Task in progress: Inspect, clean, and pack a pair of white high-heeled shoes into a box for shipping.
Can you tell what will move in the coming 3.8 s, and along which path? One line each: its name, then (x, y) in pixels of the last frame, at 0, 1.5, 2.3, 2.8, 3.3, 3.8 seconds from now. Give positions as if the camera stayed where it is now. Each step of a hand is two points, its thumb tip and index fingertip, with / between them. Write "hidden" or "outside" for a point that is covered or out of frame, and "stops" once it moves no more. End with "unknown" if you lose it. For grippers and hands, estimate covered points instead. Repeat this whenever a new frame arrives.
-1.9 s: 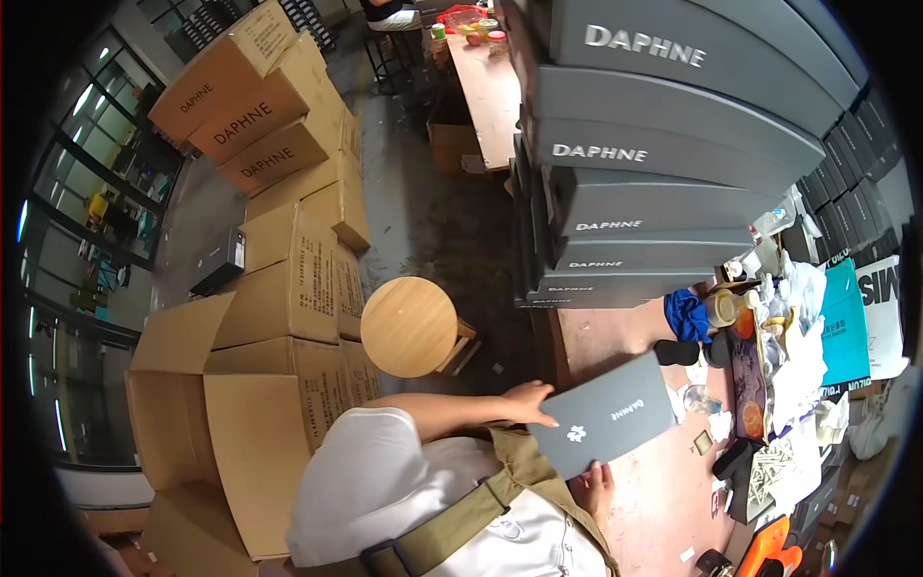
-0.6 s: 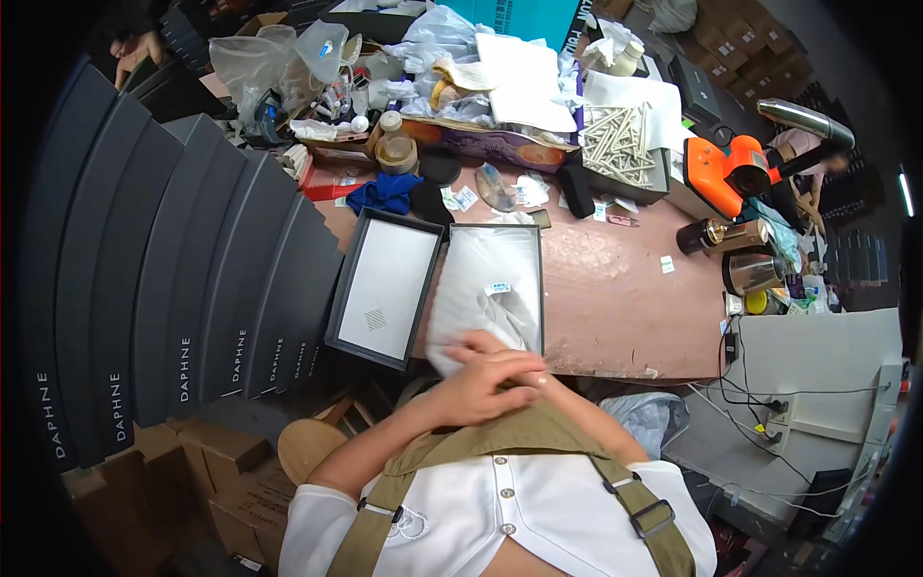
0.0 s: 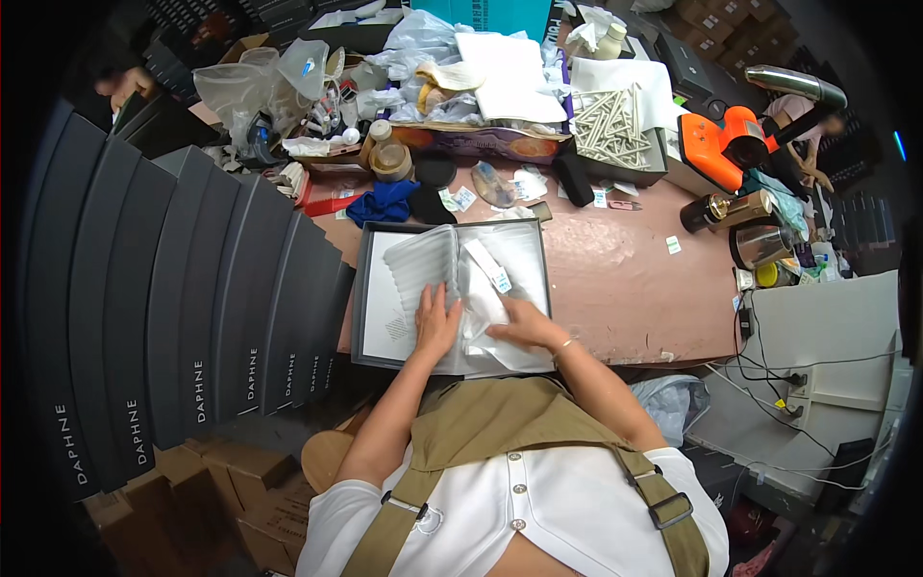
white shoe dust bag: hidden (517, 258) (517, 258) (510, 274) (476, 254) (481, 305)
white shoe dust bag: (483, 296) (615, 281) stops
ribbed white foam sheet: (461, 281) (531, 292) (536, 283) (549, 278) stops
left hand: (458, 304)/(438, 283) (543, 351)/(554, 318) (473, 302)/(472, 282) (483, 319)/(473, 296) (457, 291)/(483, 294) (437, 321)/(437, 314)
right hand: (490, 333)/(491, 310) (561, 390)/(544, 388) (556, 316)/(562, 290) (510, 260)/(499, 234) (525, 293)/(533, 276) (517, 282)/(504, 263)

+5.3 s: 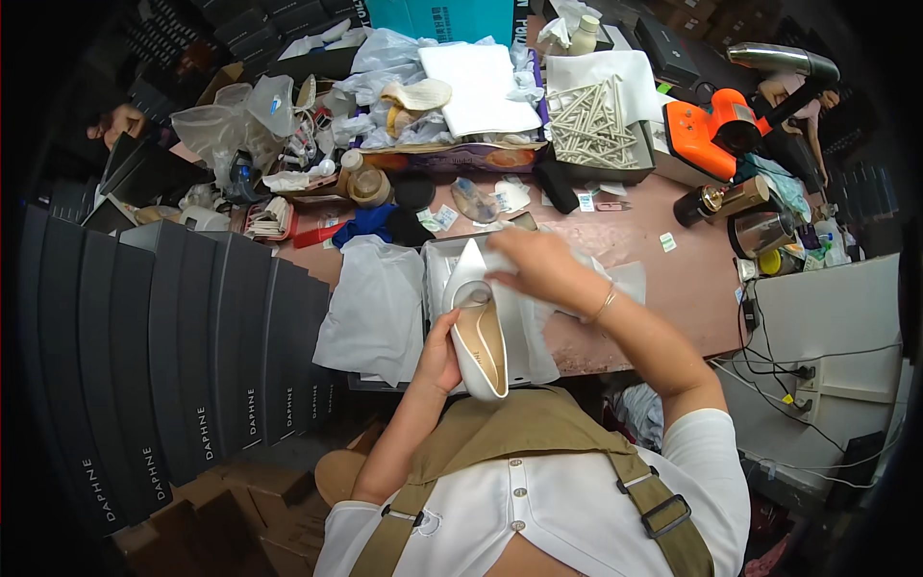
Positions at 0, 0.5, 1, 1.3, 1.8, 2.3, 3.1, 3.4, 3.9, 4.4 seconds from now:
white high-heeled shoe: (477, 322) (471, 356) (452, 359) (448, 355) (438, 350) (455, 363) (440, 368) (438, 370) (468, 369) (482, 378)
curved translucent shoe insert: (472, 294) (436, 342) (447, 292) (447, 292) (447, 292) (447, 292) hidden hidden hidden hidden
crumpled tissue wad: hidden hidden hidden (441, 325) (475, 314) (484, 290) stops
white toe insert card: hidden hidden hidden hidden (427, 326) (444, 334) (465, 263) stops
left hand: (454, 310)/(479, 305) (428, 342)/(455, 329) (407, 348)/(439, 332) (407, 346)/(439, 332) (396, 342)/(426, 325) (416, 348)/(445, 334) (396, 300)/(408, 290) (392, 305)/(395, 295) (424, 303)/(438, 300) (447, 307)/(461, 302)
right hand: (510, 264)/(514, 235) (473, 347)/(476, 337) (437, 344)/(444, 339) (460, 347)/(459, 337) (472, 332)/(471, 321) (447, 347)/(449, 342) (402, 358)/(413, 348) (396, 351)/(407, 352) (441, 344)/(449, 343) (460, 349)/(466, 344)

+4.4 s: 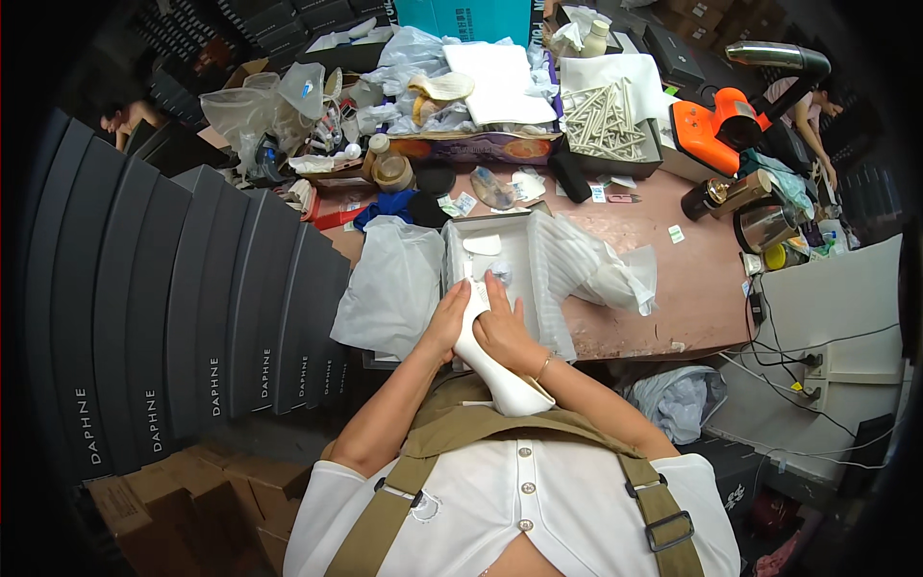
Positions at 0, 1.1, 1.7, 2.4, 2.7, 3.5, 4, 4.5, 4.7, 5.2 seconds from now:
white high-heeled shoe: (496, 355) (476, 316) (473, 311) (429, 315) (429, 304) (439, 328) (469, 329) (461, 329) (446, 330) (460, 319)
curved translucent shoe insert: hidden hidden hidden hidden hidden (447, 249) (440, 265) (446, 294) (435, 295) (434, 290)
crumpled tissue wad: (500, 273) (500, 273) (500, 273) (500, 273) (500, 273) hidden hidden hidden (511, 320) (449, 300)
white toe insert card: (482, 245) (482, 245) (482, 245) (477, 245) (451, 292) (431, 313) (442, 313) (453, 313) (442, 311) hidden
left hand: (464, 282)/(476, 281) (436, 255)/(447, 224) (450, 326)/(431, 276) (407, 307)/(431, 301) (390, 305)/(421, 290) (429, 323)/(423, 312) (461, 322)/(448, 297) (449, 327)/(432, 307) (431, 322)/(422, 305) (448, 312)/(429, 295)
right hand: (475, 325)/(481, 322) (525, 376)/(508, 349) (498, 343)/(490, 332) (486, 250)/(488, 240) (459, 303)/(460, 297) (471, 268)/(470, 255) (467, 291)/(450, 266) (475, 311)/(457, 251) (517, 329)/(507, 321) (456, 309)/(469, 297)

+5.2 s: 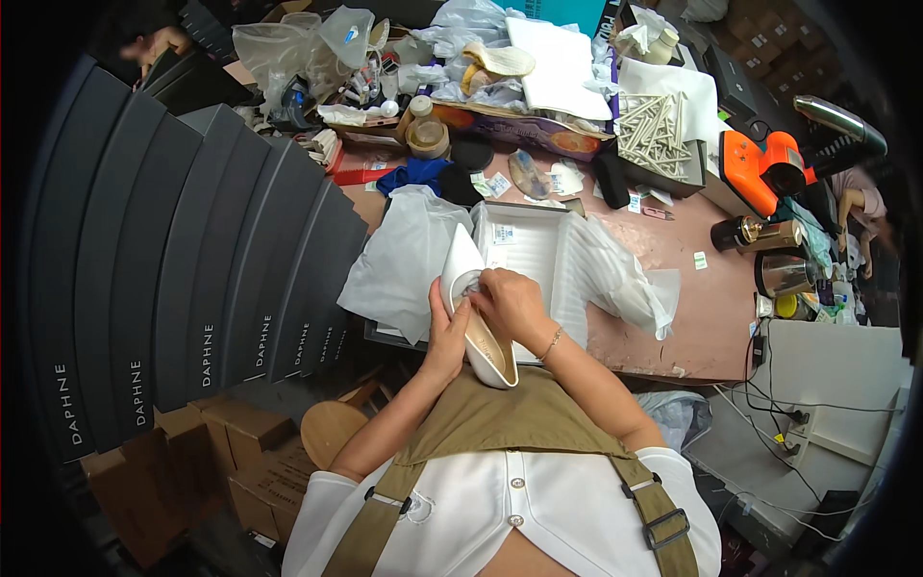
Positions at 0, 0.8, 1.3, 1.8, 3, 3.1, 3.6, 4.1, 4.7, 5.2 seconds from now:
white high-heeled shoe: (477, 309) (452, 292) (468, 289) (470, 291) (532, 343) (536, 345) (552, 346) (548, 356) (545, 354) (478, 336)
crumpled tissue wad: (470, 288) hidden hidden hidden hidden hidden (574, 330) hidden hidden hidden
left hand: (467, 300)/(448, 277) (454, 294)/(477, 300) (468, 294)/(490, 305) (482, 300)/(493, 301) (505, 375)/(508, 350) (505, 381)/(507, 357) (517, 399)/(520, 371) (524, 390)/(531, 364) (527, 387)/(529, 364) (481, 297)/(481, 318)
right hand: (476, 299)/(491, 289) (518, 331)/(511, 300) (520, 349)/(510, 335) (514, 346)/(508, 319) (531, 366)/(544, 331) (525, 378)/(535, 341) (507, 377)/(526, 365) (546, 354)/(535, 361) (534, 362)/(530, 364) (483, 328)/(481, 326)

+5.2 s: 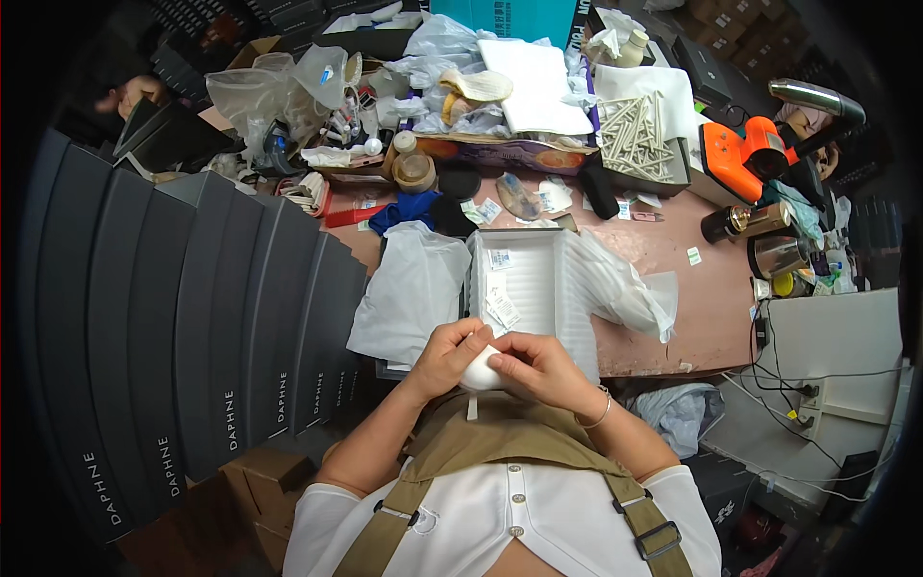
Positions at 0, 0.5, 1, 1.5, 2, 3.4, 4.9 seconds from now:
white high-heeled shoe: (487, 368) (520, 381) (506, 381) (487, 374) (501, 375) (507, 386) (480, 371)
white shoe dust bag: (411, 293) (411, 293) (407, 311) (403, 332) (408, 316) stops
crumpled tissue wad: hidden (548, 372) (531, 368) (516, 364) (526, 368) (536, 378) (514, 369)
small white cleaning cloth: hidden hidden hidden (531, 224) (531, 224) (561, 224) (423, 165)
left hand: (485, 331)/(488, 350) (481, 349)/(497, 368) (466, 355)/(482, 369) (437, 345)/(455, 363) (453, 345)/(463, 370) (434, 353)/(476, 383) (419, 331)/(451, 360)
right hand: (492, 361)/(488, 358) (512, 302)/(509, 295) (426, 262)/(409, 245) (434, 303)/(434, 300) (522, 252)/(526, 246) (568, 226)/(574, 221) (421, 148)/(420, 142)

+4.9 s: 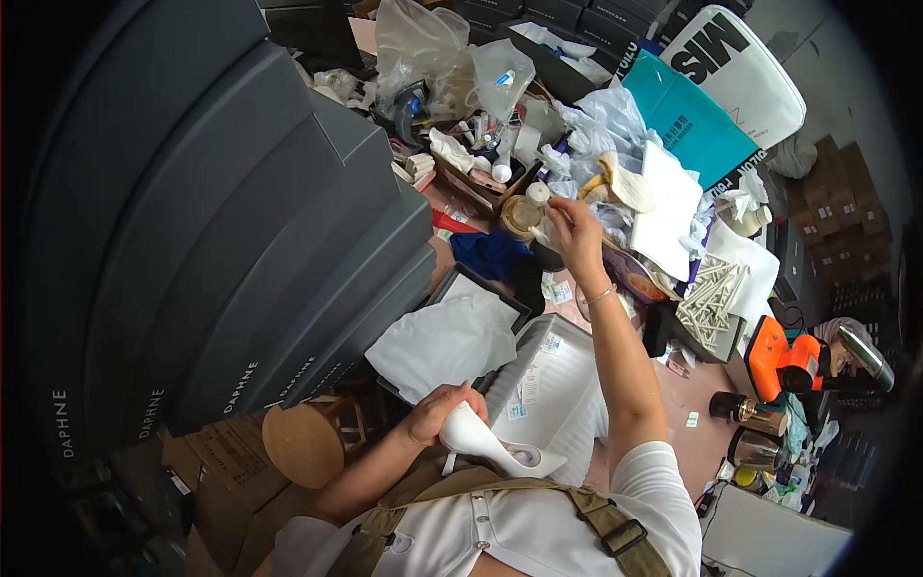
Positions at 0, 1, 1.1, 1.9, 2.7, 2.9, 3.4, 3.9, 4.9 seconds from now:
white high-heeled shoe: (495, 443) (482, 437) (481, 439) (495, 463) (502, 468) (497, 465) (493, 461) (503, 461) (506, 461)
small white cleaning cloth: (547, 231) (593, 240) (591, 235) (551, 500) (520, 502) (517, 490) (519, 486) (535, 503) (535, 495)
left hand: (460, 380)/(473, 419) (448, 382)/(467, 420) (449, 383)/(469, 421) (481, 404)/(489, 456) (506, 412)/(508, 463) (507, 407)/(514, 458) (500, 398)/(512, 451) (493, 397)/(499, 453) (492, 415)/(499, 453)
right hand: (552, 213)/(554, 206) (606, 215)/(619, 214) (600, 211)/(615, 208) (544, 483)/(542, 473) (521, 492)/(515, 478) (515, 478)/(511, 462) (512, 471)/(507, 458) (529, 499)/(527, 489) (522, 489)/(523, 480)

